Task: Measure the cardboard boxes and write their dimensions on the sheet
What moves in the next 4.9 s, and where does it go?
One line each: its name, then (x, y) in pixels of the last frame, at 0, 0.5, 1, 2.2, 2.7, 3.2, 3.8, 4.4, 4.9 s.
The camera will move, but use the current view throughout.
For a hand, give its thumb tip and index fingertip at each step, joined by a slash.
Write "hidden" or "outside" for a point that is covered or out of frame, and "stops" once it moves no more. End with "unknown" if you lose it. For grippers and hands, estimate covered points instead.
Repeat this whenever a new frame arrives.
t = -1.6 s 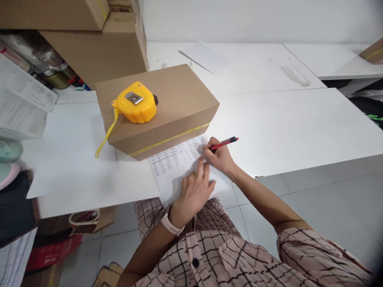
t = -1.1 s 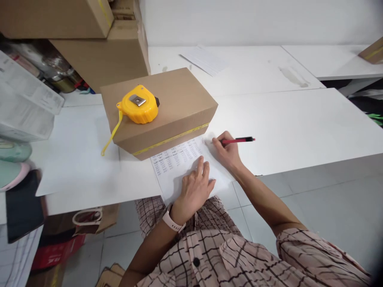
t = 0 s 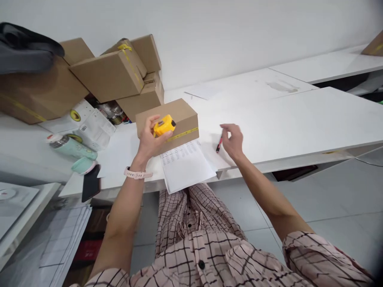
yellow tape measure: (165, 126) (155, 129) (108, 139) (176, 171) (176, 154) (153, 163) (132, 137) (192, 166) (193, 166)
cardboard box with yellow tape: (171, 126) (171, 126) (171, 126) (171, 126) (171, 126) (171, 126) (173, 123) (166, 118) (166, 118)
left hand: (172, 131)/(160, 116) (155, 135)/(151, 121) (106, 132)/(110, 133) (168, 165)/(175, 154) (166, 139)/(178, 142) (150, 155)/(148, 147) (130, 131)/(131, 127) (197, 166)/(193, 155) (198, 166)/(193, 156)
right hand: (224, 127)/(218, 125) (186, 108)/(188, 105) (187, 95)/(187, 96) (159, 94)/(163, 101) (159, 105)/(164, 109) (174, 77)/(171, 88) (182, 95)/(187, 99) (174, 83)/(174, 96) (168, 89)/(173, 97)

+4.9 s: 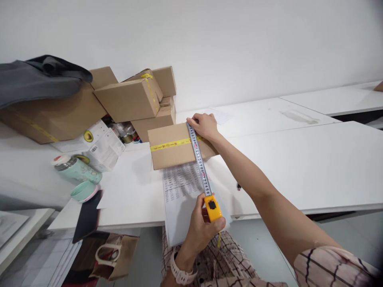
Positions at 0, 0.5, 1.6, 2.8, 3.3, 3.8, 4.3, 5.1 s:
yellow tape measure: (212, 209) (213, 211) (194, 223) (209, 248) (155, 178) (164, 146) (183, 140) (210, 132)
red and black pen: (239, 187) (239, 187) (239, 187) (239, 187) (239, 187) (239, 187) (239, 187) (258, 167)
cardboard box with yellow tape: (181, 145) (181, 146) (179, 159) (181, 151) (181, 151) (181, 151) (199, 146) (219, 140)
paper sheet with dimension table: (187, 200) (187, 200) (187, 200) (187, 200) (189, 202) (200, 198) (227, 191) (227, 191)
left hand: (225, 218)/(214, 197) (227, 220)/(213, 198) (204, 235)/(192, 208) (215, 269)/(202, 216) (169, 190)/(150, 168) (176, 149)/(164, 136) unknown
right hand: (189, 119)/(192, 126) (189, 119)/(193, 126) (186, 135)/(194, 136) (235, 164)/(240, 171) (199, 210)/(195, 195) (212, 208)/(206, 194) (239, 201)/(232, 189) (263, 173)/(259, 168)

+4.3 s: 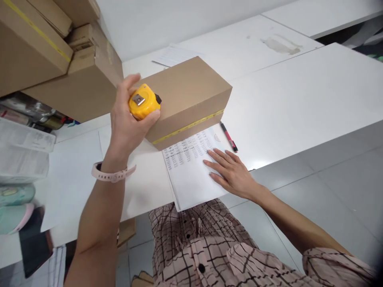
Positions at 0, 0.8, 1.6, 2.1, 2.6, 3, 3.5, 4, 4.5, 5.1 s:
yellow tape measure: (117, 118) (160, 92) stops
red and black pen: (229, 137) (232, 128) (236, 170) (189, 168) (189, 163) stops
cardboard box with yellow tape: (146, 122) (180, 104) stops
right hand: (212, 174)/(204, 163) (237, 134)/(232, 129) (223, 163)/(221, 161) (166, 169)/(175, 167) (173, 169)/(180, 170) stops

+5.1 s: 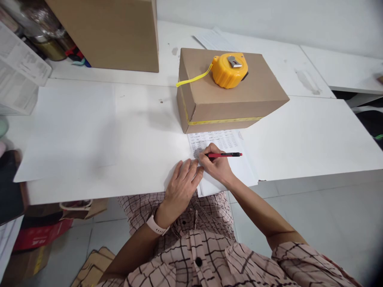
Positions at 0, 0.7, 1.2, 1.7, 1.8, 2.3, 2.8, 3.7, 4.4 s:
yellow tape measure: (229, 70) (229, 70) (229, 70) (229, 70) (229, 70) (229, 70) (229, 70) (252, 62) (134, 62)
red and black pen: (221, 155) (223, 154) (221, 154) (221, 154) (221, 154) (252, 157) (254, 144) (282, 152) (282, 152)
left hand: (195, 178)/(201, 168) (194, 177)/(201, 168) (195, 178)/(200, 168) (196, 178)/(201, 168) (196, 178)/(201, 168) (191, 179)/(201, 168) (218, 126)/(224, 101) (284, 36)/(244, 44) (138, 39)/(139, 52)
right hand: (200, 154)/(207, 159) (201, 154)/(208, 159) (200, 155)/(208, 159) (201, 155)/(208, 159) (201, 155)/(208, 159) (238, 143)/(237, 142) (265, 141)/(258, 128) (313, 24)/(293, 43) (291, 75)/(281, 79)

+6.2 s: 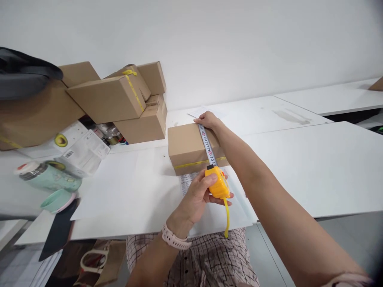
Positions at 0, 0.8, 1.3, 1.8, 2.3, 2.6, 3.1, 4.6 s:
yellow tape measure: (217, 183) (193, 184) (162, 163) (189, 178) (211, 199) (215, 199) (217, 197) (193, 222)
cardboard box with yellow tape: (196, 148) (196, 148) (200, 145) (199, 134) (197, 134) (195, 135) (196, 134) (198, 151)
left hand: (218, 175)/(222, 174) (203, 183)/(200, 171) (167, 162)/(164, 154) (192, 181)/(189, 165) (217, 205)/(214, 188) (220, 204)/(216, 188) (222, 204)/(217, 185) (197, 236)/(192, 205)

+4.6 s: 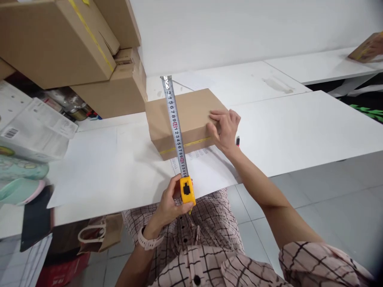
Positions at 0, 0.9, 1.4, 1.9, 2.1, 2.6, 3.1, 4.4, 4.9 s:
yellow tape measure: (187, 191) (186, 211) (177, 161) (167, 113) stops
red and black pen: (238, 142) (238, 142) (237, 150) (250, 159) (228, 165) (195, 162) (199, 158) stops
left hand: (193, 203)/(186, 177) (189, 225)/(181, 187) unknown
right hand: (208, 121)/(206, 119) (226, 158)/(231, 165) (233, 143)/(240, 142) (236, 158)/(235, 150) (209, 158)/(212, 166) (175, 163)/(181, 161) (180, 163)/(185, 165) stops

